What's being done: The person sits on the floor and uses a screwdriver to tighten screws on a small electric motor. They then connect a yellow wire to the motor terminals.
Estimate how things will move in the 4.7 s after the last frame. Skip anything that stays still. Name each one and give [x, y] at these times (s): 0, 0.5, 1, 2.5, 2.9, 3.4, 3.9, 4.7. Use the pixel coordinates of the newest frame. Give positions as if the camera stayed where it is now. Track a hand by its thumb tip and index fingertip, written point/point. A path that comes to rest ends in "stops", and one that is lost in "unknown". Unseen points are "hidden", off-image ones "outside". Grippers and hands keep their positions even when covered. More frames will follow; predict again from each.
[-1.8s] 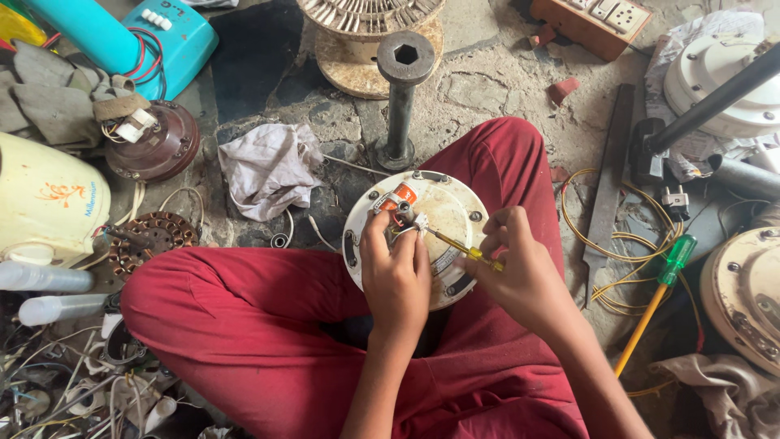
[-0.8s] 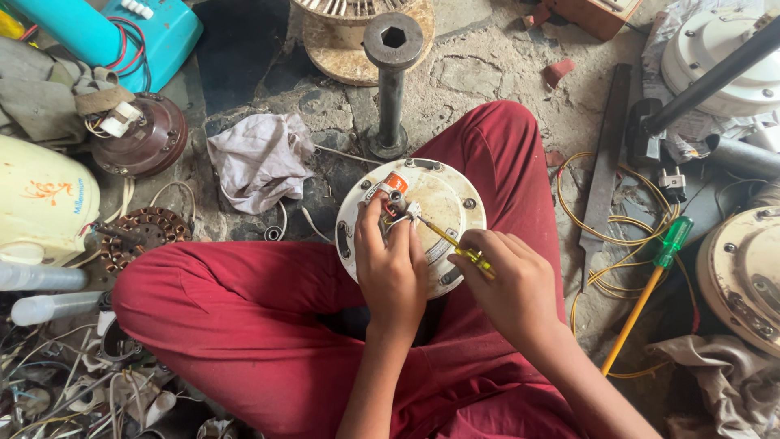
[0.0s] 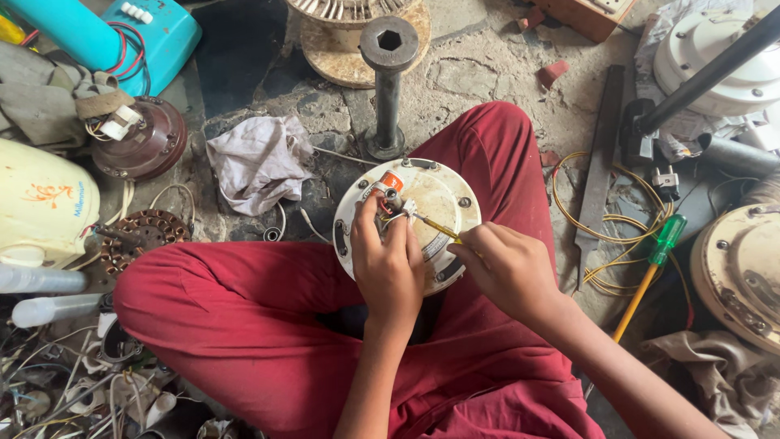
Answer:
left hand: [408, 224]/[403, 220] [409, 220]/[405, 214] [418, 220]/[398, 221] [414, 215]/[381, 186] stops
right hand: [453, 251]/[468, 245] [456, 234]/[472, 214] [456, 237]/[470, 225] [454, 236]/[480, 199] [453, 237]/[471, 199] [460, 227]/[473, 201] [450, 238]/[473, 192] [455, 238]/[473, 204]

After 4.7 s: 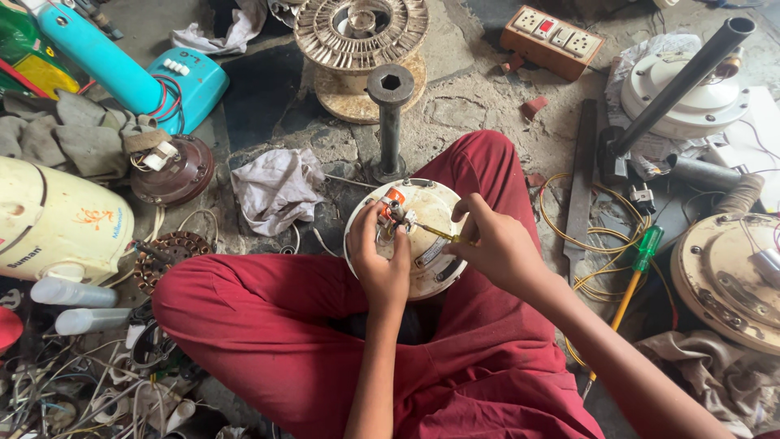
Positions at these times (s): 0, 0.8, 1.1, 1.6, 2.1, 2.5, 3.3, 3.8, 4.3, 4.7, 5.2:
small yellow tester screwdriver: [451, 238] [476, 259] [484, 231] [482, 242] [482, 243] [480, 240] [450, 194] [541, 179] [472, 196] [454, 228] [469, 191]
left hand: [400, 229]/[379, 205] [381, 226]/[378, 207] [399, 230]/[391, 224] [409, 237]/[396, 230] [407, 240]/[397, 233] [391, 228]/[379, 213] [409, 218]/[405, 205] [413, 216]/[410, 208] [415, 218]/[410, 210] stops
right hand: [449, 248]/[462, 216] [468, 240]/[467, 248] [486, 237]/[486, 234] [467, 238]/[468, 233] [468, 238]/[466, 235] [470, 238]/[465, 236] [417, 213]/[429, 181] [506, 176]/[518, 155] [435, 211]/[459, 180] [446, 217]/[448, 201] [446, 200]/[449, 193]

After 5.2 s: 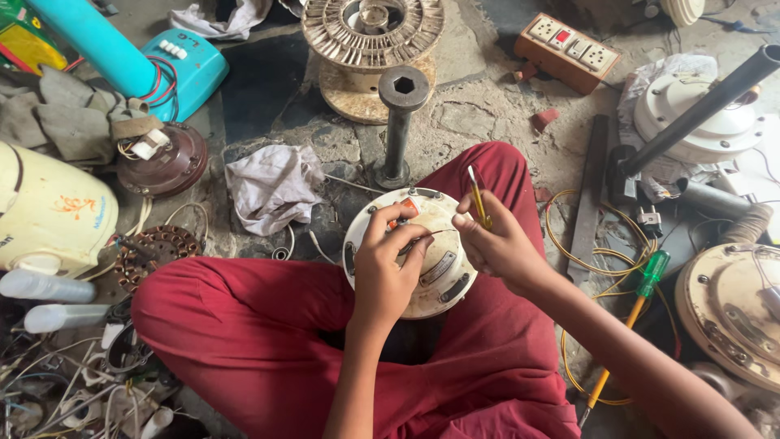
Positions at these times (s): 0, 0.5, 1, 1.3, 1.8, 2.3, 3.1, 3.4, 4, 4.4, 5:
small yellow tester screwdriver: [483, 212] [497, 225] [483, 240] [484, 244] [484, 250] stops
left hand: [429, 240]/[425, 232] [430, 241]/[425, 231] [429, 238]/[428, 227] [429, 241]/[431, 229] [426, 245]/[429, 235] [415, 246]/[420, 235] [424, 248]/[431, 240] [428, 247]/[432, 242] stops
right hand: [458, 219]/[461, 212] [456, 235]/[477, 204] [470, 247]/[484, 212] [443, 244]/[458, 203] [444, 245]/[456, 216] [523, 230]/[545, 207] [454, 245]/[470, 238] [456, 242]/[470, 238] [458, 246]/[488, 220] [466, 246]/[469, 242] [461, 262]/[478, 224]

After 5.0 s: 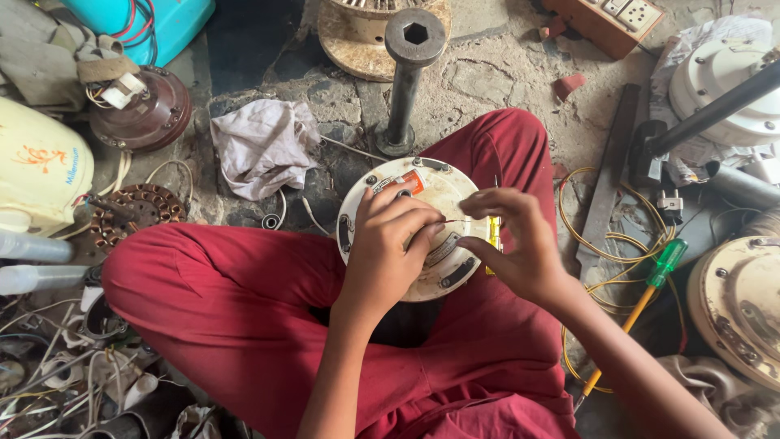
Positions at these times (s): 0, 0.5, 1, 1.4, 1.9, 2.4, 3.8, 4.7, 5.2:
left hand: [435, 229]/[435, 223] [435, 226]/[437, 221] [446, 223]/[450, 213] [443, 227]/[448, 215] [449, 231]/[447, 222] [453, 229]/[447, 224] [434, 230]/[437, 218] stops
right hand: [466, 240]/[490, 200] [523, 210]/[552, 207] [468, 236]/[497, 210] [465, 231]/[498, 204] [467, 230]/[501, 204] [467, 231]/[504, 202] [463, 233]/[490, 203] [457, 236]/[496, 206] [454, 234]/[489, 205]

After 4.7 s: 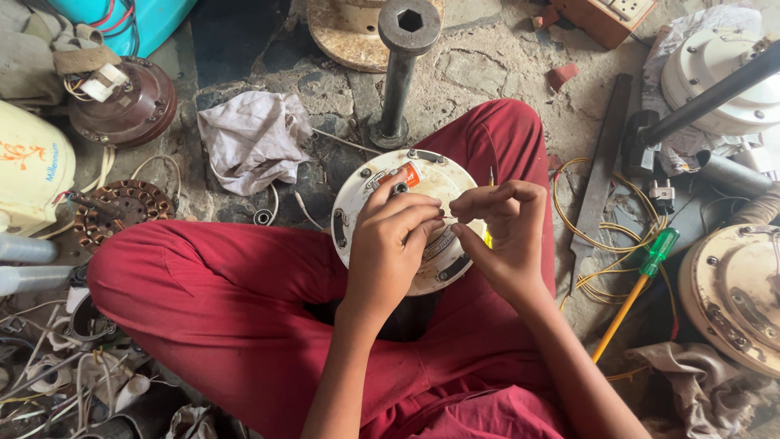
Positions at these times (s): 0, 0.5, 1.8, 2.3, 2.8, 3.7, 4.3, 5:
small yellow tester screwdriver: [489, 228] [489, 228] [489, 228] [489, 228] [487, 227] [455, 290] [448, 304] [450, 296]
left hand: [435, 223]/[436, 213] [434, 221]/[436, 213] [399, 236]/[393, 226] [393, 225]/[388, 224] [401, 227]/[389, 228] [402, 224]/[388, 226] [406, 223]/[392, 227] [408, 221]/[398, 221]
right hand: [457, 228]/[496, 197] [454, 226]/[490, 197] [417, 224]/[447, 213] [463, 223]/[482, 197] [477, 229]/[492, 194] [455, 290]/[486, 263] [446, 310]/[480, 273] [453, 301]/[479, 273]

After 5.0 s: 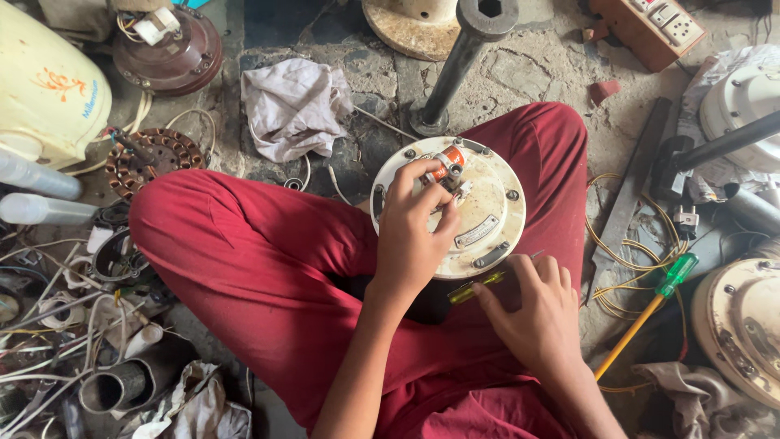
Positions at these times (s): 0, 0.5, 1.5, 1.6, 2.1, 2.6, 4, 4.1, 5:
small yellow tester screwdriver: [487, 282] [573, 252] [526, 215] [525, 218] [522, 219] [531, 214] [533, 212] [536, 211] [544, 212]
right hand: [481, 291]/[509, 266] [548, 262]/[564, 243] [507, 241]/[508, 224] [506, 241]/[509, 226] [508, 241]/[508, 225] [515, 232]/[514, 212] [519, 225]/[523, 195] [520, 226]/[531, 189] [512, 230]/[531, 200]

